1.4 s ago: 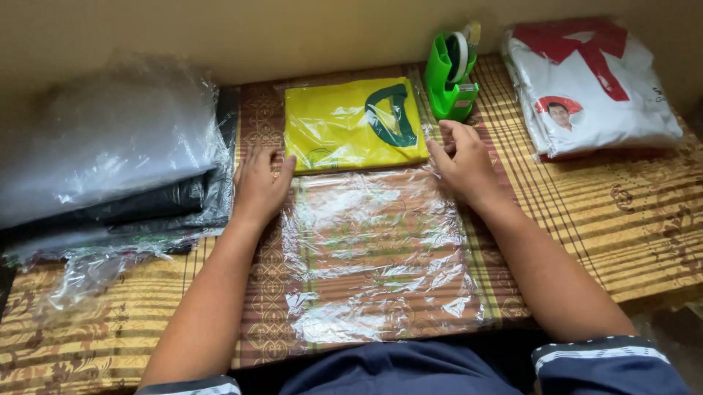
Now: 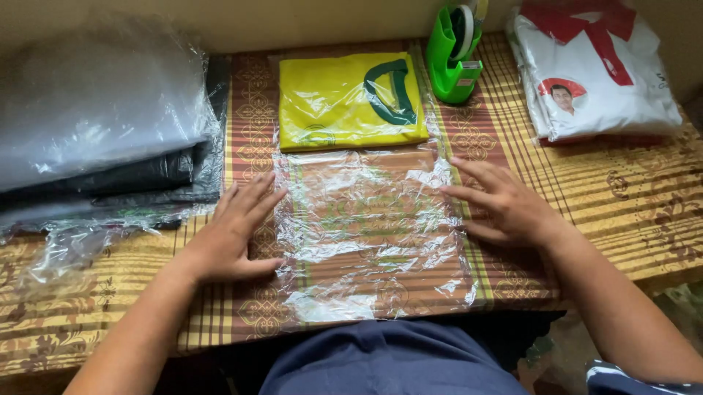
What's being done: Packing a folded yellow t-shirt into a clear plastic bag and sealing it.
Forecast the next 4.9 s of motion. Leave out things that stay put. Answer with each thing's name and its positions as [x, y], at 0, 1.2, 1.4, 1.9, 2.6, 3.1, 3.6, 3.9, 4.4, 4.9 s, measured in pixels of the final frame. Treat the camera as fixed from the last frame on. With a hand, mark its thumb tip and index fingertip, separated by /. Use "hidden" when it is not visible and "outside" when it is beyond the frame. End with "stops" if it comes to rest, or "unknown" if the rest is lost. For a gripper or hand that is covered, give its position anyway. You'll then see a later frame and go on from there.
yellow t-shirt in clear plastic bag: [351, 105] [356, 124] [353, 125] [351, 124] [350, 121] [351, 118] [352, 125] [352, 125] [355, 194] [355, 205]
left hand: [284, 262]/[291, 187] [271, 312]/[304, 280] [275, 304]/[279, 228] [269, 232]/[299, 197] [261, 196]/[286, 176] [288, 267]/[309, 256] [276, 80]/[276, 83] [287, 89]/[291, 86] [281, 147]/[285, 151] [278, 133]/[278, 136]
right hand: [463, 221]/[439, 189] [476, 306]/[449, 270] [485, 271]/[444, 238] [448, 237]/[424, 216] [446, 191]/[428, 179] [466, 249]/[459, 244] [417, 68]/[411, 69] [405, 76]/[399, 77] [429, 145]/[423, 150] [450, 137]/[445, 144]

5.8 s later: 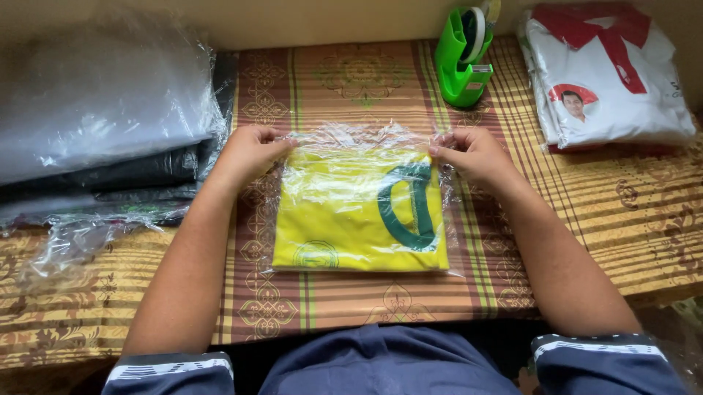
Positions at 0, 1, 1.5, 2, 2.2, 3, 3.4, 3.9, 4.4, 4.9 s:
yellow t-shirt in clear plastic bag: [360, 208] [365, 132] [360, 145] [360, 136] [360, 143] [360, 136] [359, 134] [359, 137] stops
left hand: [290, 147]/[285, 141] [284, 205]/[286, 202] [325, 140]/[324, 122] [370, 199]/[348, 130] [372, 197]/[346, 132] [354, 126]/[336, 91] [355, 127]/[335, 94] [355, 129]/[336, 96] [355, 130]/[336, 101] [355, 134]/[338, 106]
right hand: [432, 153]/[433, 148] [467, 184]/[453, 176] [390, 162]/[394, 124] [365, 163]/[365, 114] [371, 151]/[370, 119] [364, 133]/[368, 95] [360, 132]/[363, 95] [359, 135]/[364, 97] [358, 135]/[364, 101] [360, 137]/[365, 108]

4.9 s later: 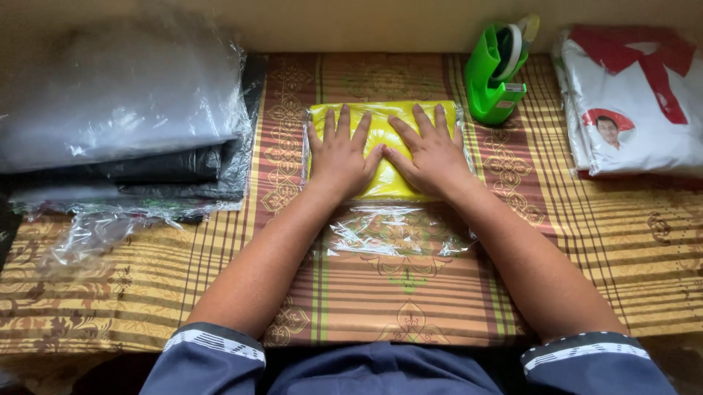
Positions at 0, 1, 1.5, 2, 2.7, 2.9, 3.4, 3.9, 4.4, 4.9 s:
left hand: [382, 147]/[366, 117] [390, 203]/[389, 187] [388, 197]/[389, 188] [385, 193]/[384, 180] [400, 181]/[399, 135] [390, 182]/[392, 130] [321, 256]/[322, 237] [288, 231]/[280, 213] [317, 181]/[293, 168] [316, 202]/[306, 201]
right hand: [387, 150]/[393, 121] [399, 279]/[402, 238] [396, 247]/[402, 240] [400, 270]/[403, 263] [421, 227]/[420, 218] [430, 186]/[424, 146] [466, 274]/[460, 236] [491, 236]/[493, 203] [443, 194]/[433, 164] [457, 211]/[463, 209]

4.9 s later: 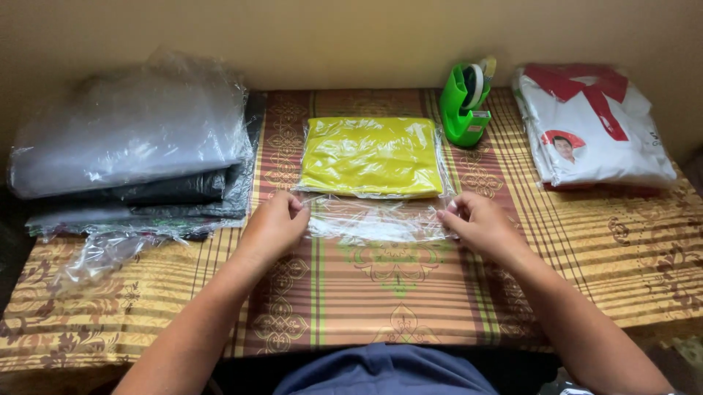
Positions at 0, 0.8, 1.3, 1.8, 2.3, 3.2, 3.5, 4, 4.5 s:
yellow t-shirt in clear plastic bag: [371, 159] [370, 170] [369, 173] [370, 174] [370, 177] [369, 169] [368, 169] [369, 163] [373, 166]
left hand: [310, 216]/[300, 216] [294, 274]/[298, 241] [285, 243]/[289, 240] [288, 236]/[293, 235] [292, 203]/[296, 207] [289, 162]/[289, 163] [289, 161]/[281, 154] [292, 157]/[287, 154] [324, 157]/[319, 140]
right hand: [442, 220]/[448, 219] [459, 280]/[441, 240] [464, 248]/[459, 243] [460, 248]/[452, 246] [471, 203]/[464, 202] [462, 161]/[463, 153] [486, 157]/[452, 149] [450, 169]/[450, 171] [448, 171]/[450, 175]

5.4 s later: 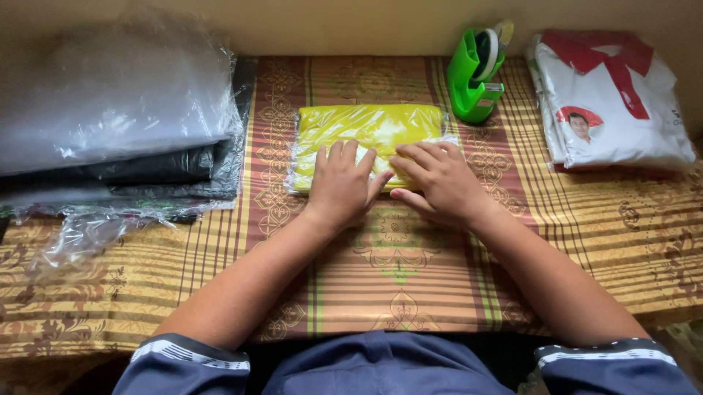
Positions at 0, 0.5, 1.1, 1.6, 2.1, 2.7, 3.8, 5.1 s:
left hand: [388, 172]/[371, 148] [396, 191]/[375, 149] [397, 186]/[372, 144] [399, 187]/[374, 144] [395, 187]/[376, 148] [395, 186]/[374, 147] [396, 192]/[371, 150] [341, 206]/[331, 173]
right hand: [393, 191]/[391, 158] [466, 101]/[467, 91] [497, 78]/[499, 89] [511, 59]/[508, 72] [505, 98]/[502, 112] [497, 122]/[498, 122] [377, 142]/[328, 118] [427, 203]/[426, 167]

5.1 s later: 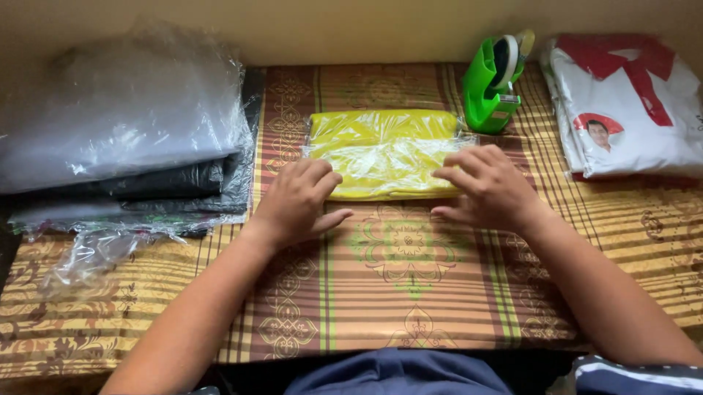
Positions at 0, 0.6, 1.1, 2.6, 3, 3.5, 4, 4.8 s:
yellow t-shirt in clear plastic bag: [387, 155] [389, 146] [393, 217] [380, 214] [380, 216] [380, 215] [381, 214] [381, 199]
left hand: [348, 214]/[338, 180] [317, 174]/[316, 169] [301, 150]/[294, 124] [389, 227]/[372, 172] [389, 229]/[372, 174] [386, 230]/[371, 174] [388, 230]/[371, 176] [326, 192]/[319, 160]
right hand: [436, 209]/[436, 172] [461, 187]/[456, 168] [477, 165]/[466, 145] [386, 246]/[388, 173] [386, 246]/[388, 175] [385, 246]/[386, 177] [388, 244]/[388, 179] [441, 214]/[424, 193]

